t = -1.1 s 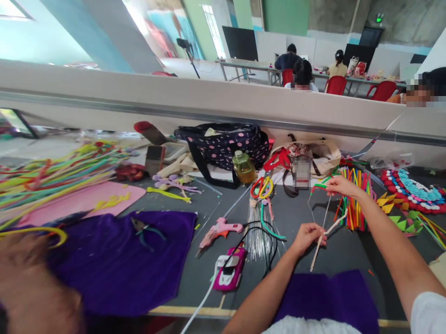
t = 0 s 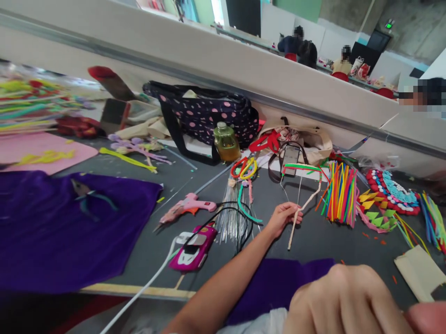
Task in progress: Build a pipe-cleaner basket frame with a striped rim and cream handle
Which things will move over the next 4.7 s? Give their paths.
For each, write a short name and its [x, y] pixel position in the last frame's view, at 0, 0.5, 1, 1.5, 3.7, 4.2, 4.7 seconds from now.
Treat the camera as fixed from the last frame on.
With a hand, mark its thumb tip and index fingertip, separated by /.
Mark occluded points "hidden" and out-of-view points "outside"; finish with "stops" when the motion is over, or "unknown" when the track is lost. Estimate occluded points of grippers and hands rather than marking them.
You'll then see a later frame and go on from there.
pipe-cleaner basket frame with striped rim and cream handle: [301, 192] [298, 188] [297, 184] [292, 181] [251, 158] [274, 162] [286, 168]
scissors with red and yellow handles: [245, 169] [245, 169] [245, 169] [245, 169] hidden [313, 179] [332, 163]
left hand: [298, 207]/[300, 209] [295, 206]/[298, 206] [293, 205]/[297, 205] [291, 196]/[295, 197] [253, 189]/[259, 192] [271, 187]/[275, 188] [281, 186]/[284, 188]

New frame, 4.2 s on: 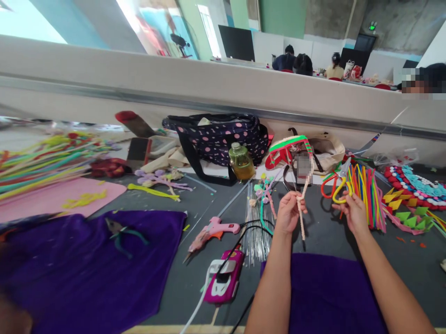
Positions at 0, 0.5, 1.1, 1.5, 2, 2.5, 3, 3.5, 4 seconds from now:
pipe-cleaner basket frame with striped rim and cream handle: [294, 172] [306, 176] [312, 177] [311, 176] [317, 186] [323, 191] [324, 191] [326, 191] [322, 196]
scissors with red and yellow handles: [338, 183] [350, 163] [349, 156] [351, 157] [362, 150] stops
left hand: [296, 197]/[299, 198] [305, 194]/[307, 196] [311, 194]/[315, 197] [311, 193]/[314, 195] [317, 197]/[320, 200] [322, 203]/[322, 207] [321, 201]/[321, 208] [322, 201]/[321, 211] [315, 196]/[316, 203]
right hand: [346, 196]/[345, 194] [357, 162]/[359, 162] [359, 159]/[360, 156] [362, 155]/[364, 156] [328, 194]/[324, 194] [323, 202]/[321, 201] [322, 204]/[321, 203] stops

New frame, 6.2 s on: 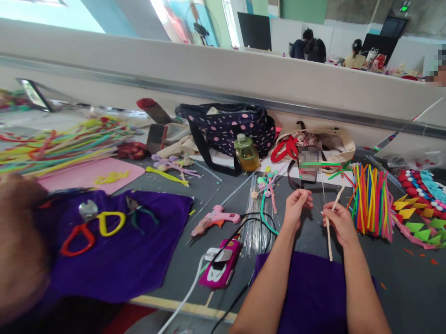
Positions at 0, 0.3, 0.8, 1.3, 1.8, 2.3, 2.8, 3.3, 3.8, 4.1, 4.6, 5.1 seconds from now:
pipe-cleaner basket frame with striped rim and cream handle: [323, 193] [321, 195] [320, 195] [321, 195] [322, 195] [322, 195] [322, 195] [322, 196] [320, 196] [319, 196] [333, 192] [343, 196]
left hand: [308, 193]/[310, 195] [296, 188]/[298, 189] [295, 188]/[296, 189] [295, 189]/[295, 191] [297, 190]/[297, 191] [298, 190]/[297, 190] [297, 190]/[297, 190] [297, 189]/[297, 189] [296, 188]/[296, 189] [295, 188]/[295, 190] [327, 206]/[324, 211] [335, 221]/[329, 220]
right hand: [323, 210]/[324, 208] [323, 214]/[324, 212] [325, 216]/[327, 213] [326, 217]/[328, 214] [327, 217]/[328, 214] [327, 217]/[328, 214] [327, 217]/[328, 214] [325, 217]/[326, 215] [323, 218]/[324, 216] [323, 218]/[324, 216] [327, 204]/[328, 204] [339, 200]/[338, 201]

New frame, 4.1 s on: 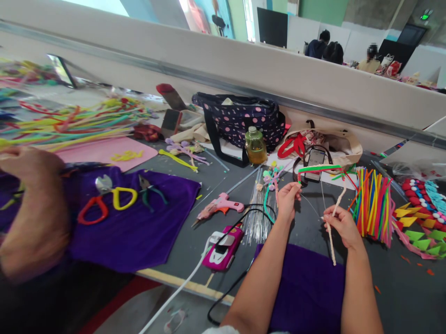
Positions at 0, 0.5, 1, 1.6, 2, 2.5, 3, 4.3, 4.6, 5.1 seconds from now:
pipe-cleaner basket frame with striped rim and cream handle: [323, 195] [337, 192] [346, 197] [346, 201] [348, 202] [350, 202] [339, 194] [319, 175] stops
left hand: [300, 185]/[300, 186] [330, 205]/[326, 210] [336, 220]/[330, 219] [338, 220]/[332, 222] [341, 224]/[332, 226] [341, 223]/[334, 226] [333, 209]/[328, 213] [321, 198]/[323, 198] [319, 195]/[320, 197] [320, 197]/[319, 196]
right hand: [324, 216]/[325, 215] [330, 203]/[330, 204] [342, 201]/[340, 202] [345, 201]/[344, 201] [347, 202]/[348, 198] [349, 202]/[350, 199] [352, 202]/[351, 201] [317, 212]/[318, 211] [315, 213]/[315, 213] [313, 213]/[313, 213]

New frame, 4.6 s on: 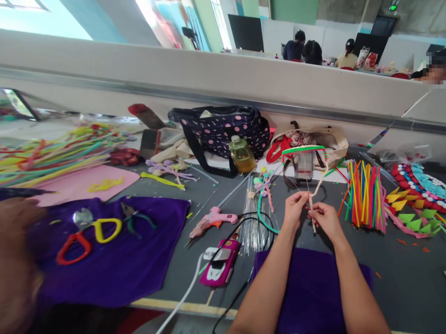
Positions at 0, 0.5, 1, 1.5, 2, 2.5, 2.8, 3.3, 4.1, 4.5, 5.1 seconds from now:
pipe-cleaner basket frame with striped rim and cream handle: [307, 174] [307, 175] [319, 184] [323, 191] [323, 193] [323, 187] [327, 197] [319, 182] [320, 177] [315, 178] [312, 176]
left hand: [310, 194]/[312, 195] [311, 195]/[311, 195] [316, 198]/[320, 199] [309, 194]/[315, 200] [303, 201]/[306, 200] [295, 198]/[303, 189] [295, 197]/[307, 192] [292, 189]/[286, 181] [313, 202]/[313, 202] [309, 196]/[311, 194] [310, 197]/[312, 194]
right hand: [309, 211]/[309, 211] [307, 212]/[307, 211] [318, 202]/[317, 203] [321, 207]/[318, 205] [315, 210]/[311, 208] [354, 198]/[350, 195] [361, 195]/[349, 194] [338, 198]/[340, 196] [341, 194]/[340, 197] [330, 196]/[330, 197] [326, 198]/[326, 197]

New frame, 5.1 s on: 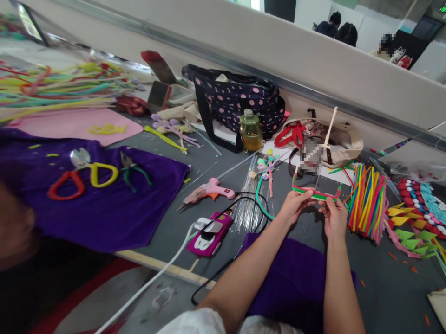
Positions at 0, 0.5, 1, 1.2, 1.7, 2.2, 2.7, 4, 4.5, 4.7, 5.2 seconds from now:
pipe-cleaner basket frame with striped rim and cream handle: [319, 172] [317, 173] [317, 174] [317, 174] [321, 174] [319, 175] [323, 171] [322, 205] [329, 185] [378, 176] [381, 168]
left hand: [313, 193]/[314, 190] [312, 192]/[312, 189] [308, 188]/[309, 188] [305, 186]/[308, 188] [300, 182]/[307, 186] [298, 180]/[303, 185] [309, 189]/[310, 190] [304, 193]/[308, 184] [289, 176]/[296, 174] [296, 180]/[301, 177] [303, 183]/[305, 181]
right hand: [328, 198]/[328, 197] [333, 197]/[334, 198] [332, 197]/[333, 199] [331, 197]/[332, 199] [334, 198]/[335, 198] [331, 197]/[332, 198] [326, 198]/[327, 198] [395, 215]/[365, 208] [356, 218]/[353, 212] [367, 210]/[369, 204] [370, 177]/[373, 181]

